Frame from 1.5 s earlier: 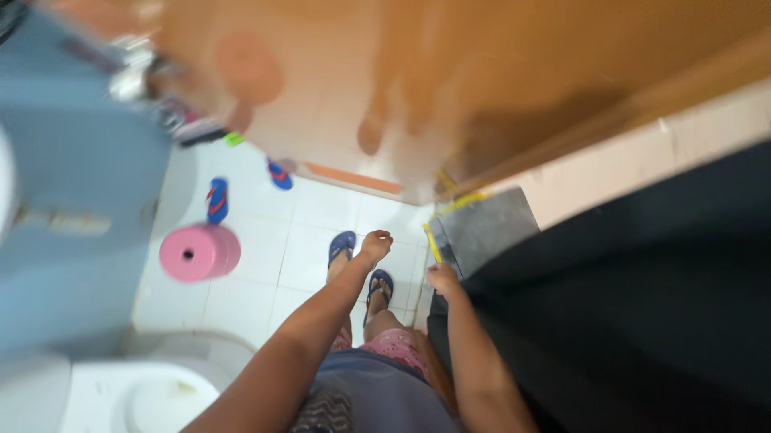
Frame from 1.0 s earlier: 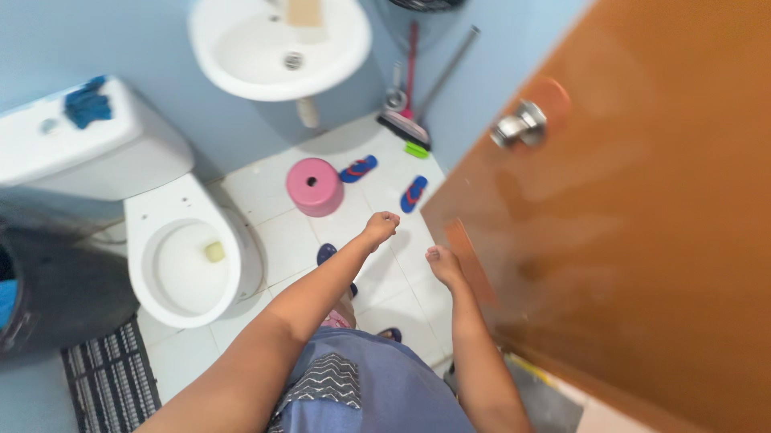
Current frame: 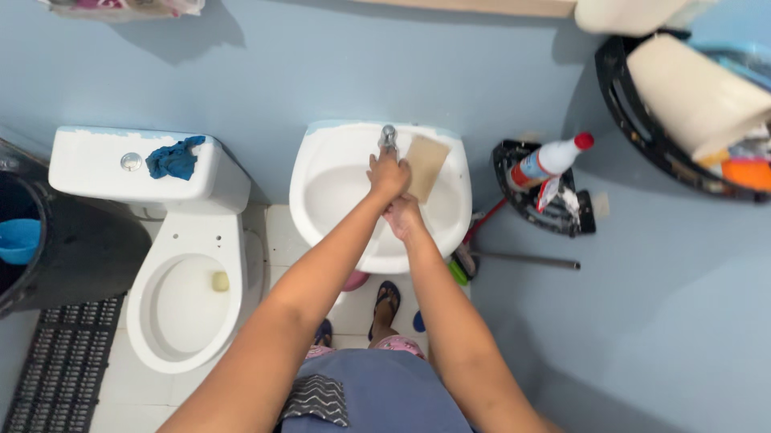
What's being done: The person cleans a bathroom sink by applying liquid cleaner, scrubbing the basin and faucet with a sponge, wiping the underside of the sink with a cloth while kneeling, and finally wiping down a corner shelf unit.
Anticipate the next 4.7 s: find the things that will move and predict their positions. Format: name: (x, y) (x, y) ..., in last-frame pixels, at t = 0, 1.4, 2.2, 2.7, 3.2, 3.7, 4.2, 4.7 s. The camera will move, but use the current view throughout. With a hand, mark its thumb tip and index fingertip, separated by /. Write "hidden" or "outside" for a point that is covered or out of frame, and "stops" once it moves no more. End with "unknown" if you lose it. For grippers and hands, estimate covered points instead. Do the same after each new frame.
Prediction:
beige rectangular sponge pad: (425, 166) (410, 178) (403, 208) (351, 162) (359, 138) (350, 150) stops
white cleaner bottle with red and blue label: (546, 162) (546, 162) (546, 162) (549, 157) (548, 151) (476, 173) (471, 188) (486, 190)
red bottle cap: (583, 141) (583, 141) (583, 141) (581, 134) (554, 134) (452, 148) (431, 159) (365, 149)
left hand: (405, 162)/(393, 148) (383, 166)/(386, 162) (400, 209)/(392, 207) (350, 173)/(337, 171) (351, 142)/(333, 118) (451, 168)/(459, 143) (436, 183)/(440, 159) (374, 150)/(377, 150)
right hand: (387, 187)/(381, 185) (395, 191)/(399, 186) (461, 193)/(471, 187) (527, 165)/(572, 150) (525, 151)/(568, 139) (470, 194)/(480, 153) (465, 208)/(467, 168) (470, 207)/(481, 170)

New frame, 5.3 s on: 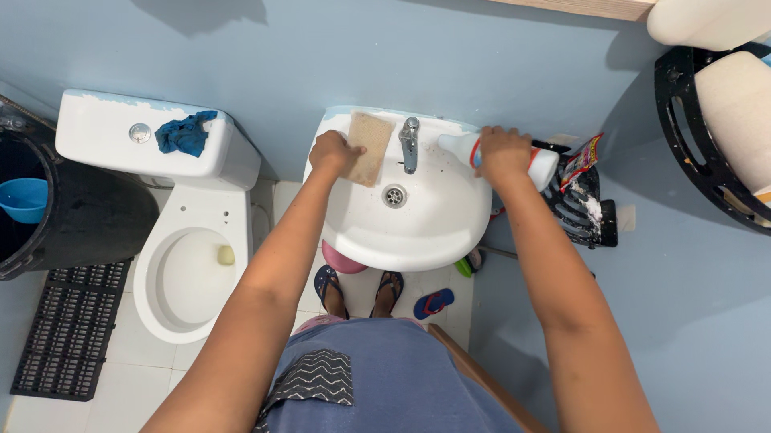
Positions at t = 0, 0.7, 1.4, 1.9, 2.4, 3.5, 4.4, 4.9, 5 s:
beige rectangular sponge pad: (366, 149) (304, 125) (241, 124) (249, 121) (302, 137) (380, 165) (384, 159) (380, 161) (377, 162)
white cleaner bottle with red and blue label: (496, 155) (473, 239) (413, 134) (386, 160) (420, 226) (548, 186) (523, 222) (573, 162) (581, 160)
red bottle cap: (343, 140) (282, 129) (229, 134) (239, 131) (288, 143) (361, 169) (363, 163) (360, 166) (356, 166)
left hand: (366, 150)/(346, 151) (320, 132)/(297, 139) (280, 130)/(261, 139) (285, 131)/(267, 133) (324, 147)/(307, 146) (381, 168)/(363, 169) (379, 161)/(361, 165) (374, 162)/(357, 172) (372, 163)/(355, 172)
right hand: (479, 176)/(490, 138) (463, 256)/(457, 227) (399, 158)/(410, 123) (367, 180)/(373, 145) (411, 247)/(406, 212) (515, 200)/(543, 168) (496, 233)/(529, 208) (557, 170)/(591, 160) (558, 172)/(588, 166)

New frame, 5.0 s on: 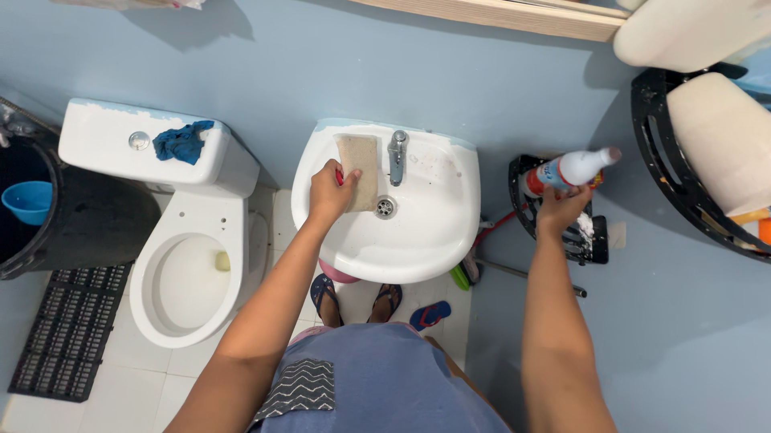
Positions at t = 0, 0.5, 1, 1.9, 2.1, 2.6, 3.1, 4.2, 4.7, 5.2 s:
beige rectangular sponge pad: (359, 172) (351, 153) (321, 156) (303, 140) (292, 175) (355, 194) (386, 231) (383, 217) (404, 207) (406, 211)
red bottle cap: (340, 176) (326, 170) (263, 162) (244, 173) (244, 173) (321, 188) hidden hidden (613, 161) (609, 160)
left hand: (359, 172)/(343, 181) (337, 170)/(331, 173) (255, 154)/(268, 161) (246, 170)/(249, 159) (249, 168)/(247, 167) (317, 179)/(326, 186) (392, 159)/(385, 162) (608, 171)/(616, 169) (602, 173)/(599, 166) (393, 175)/(394, 154)
right hand: (546, 183)/(576, 179) (332, 203)/(340, 150) (310, 177)/(311, 146) (295, 154)/(294, 130) (280, 190)/(277, 167) (348, 206)/(333, 184) (389, 218)/(387, 204) (394, 220)/(390, 215) (413, 211)/(409, 200) (414, 208)/(413, 191)

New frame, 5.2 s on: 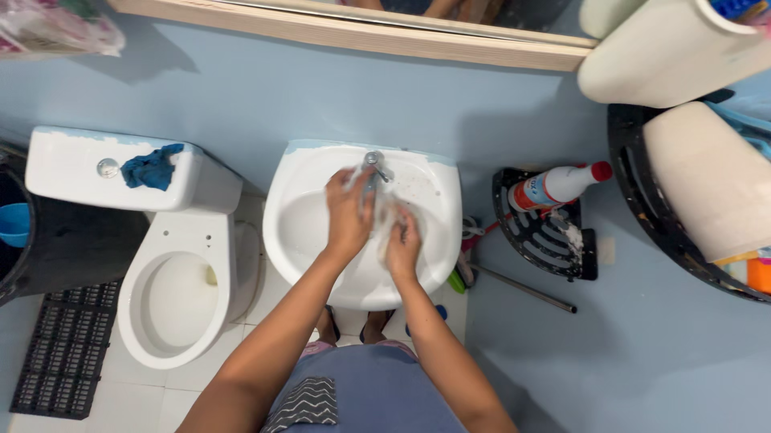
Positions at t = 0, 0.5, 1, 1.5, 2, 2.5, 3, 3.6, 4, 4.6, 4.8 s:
beige rectangular sponge pad: (389, 229) (405, 186) (409, 222) (413, 192) (431, 194) (423, 187) (439, 178) (451, 213) (399, 180) (334, 173) (318, 177)
left hand: (369, 198)/(369, 176) (366, 187)/(369, 178) (322, 187)/(325, 178) (333, 205)/(336, 193) (331, 211)/(332, 200) (372, 202)/(369, 180) (369, 192)/(371, 179) (343, 197)/(349, 185) (319, 212)/(328, 200) (272, 204)/(281, 193) (260, 203)/(268, 193)
right hand: (397, 225)/(396, 207) (396, 207)/(385, 182) (409, 189)/(410, 196) (399, 195)/(406, 172) (395, 203)/(422, 174) (391, 188)/(415, 162) (410, 175)/(444, 155) (433, 213)/(450, 191) (386, 198)/(389, 165) (325, 186)/(332, 160) (303, 186)/(314, 160)

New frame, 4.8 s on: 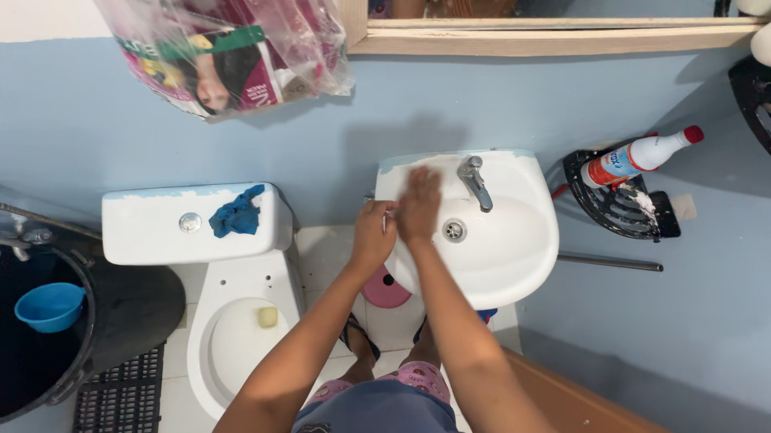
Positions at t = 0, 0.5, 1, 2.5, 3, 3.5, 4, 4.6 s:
beige rectangular sponge pad: (419, 186) (403, 196) (394, 211) (526, 274) (539, 263) (543, 227) (426, 233) (433, 236)
left hand: (389, 216)/(395, 206) (373, 220)/(379, 207) (364, 227)/(369, 220) (462, 236)/(470, 229) (480, 235)/(485, 228) (410, 233)/(408, 219) (382, 236)/(362, 231) (389, 239)/(373, 231)
right hand: (404, 197)/(416, 170) (383, 204)/(394, 174) (368, 227)/(366, 206) (507, 272)/(503, 268) (523, 269)/(512, 262) (510, 247)/(503, 241) (407, 245)/(404, 216) (419, 242)/(419, 219)

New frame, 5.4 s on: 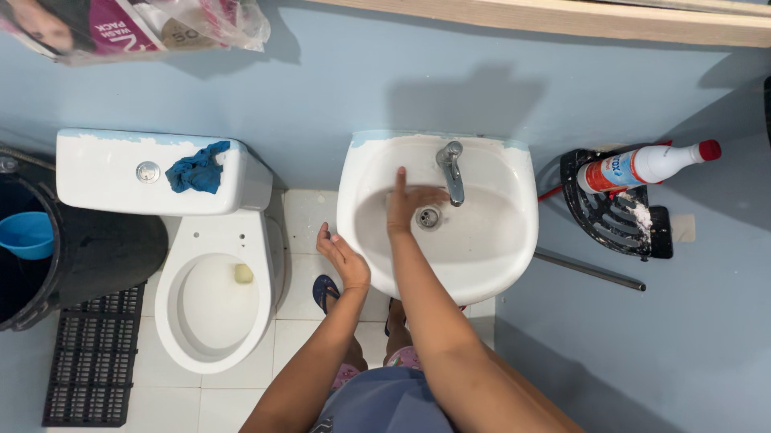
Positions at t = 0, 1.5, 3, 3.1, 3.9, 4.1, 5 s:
beige rectangular sponge pad: (419, 196) (392, 226) (393, 268) (455, 272) (527, 163) (533, 163) (482, 184)
left hand: (335, 235)/(326, 224) (335, 231)/(328, 224) (323, 214)/(308, 217) (339, 214)/(314, 215) (359, 213)/(321, 214) (359, 213)/(321, 215) (410, 204)/(397, 193)
right hand: (402, 170)/(444, 195) (375, 238)/(387, 213) (396, 288)/(386, 259) (448, 280)/(443, 266) (501, 181)/(512, 149) (519, 175)/(533, 146) (484, 189)/(475, 167)

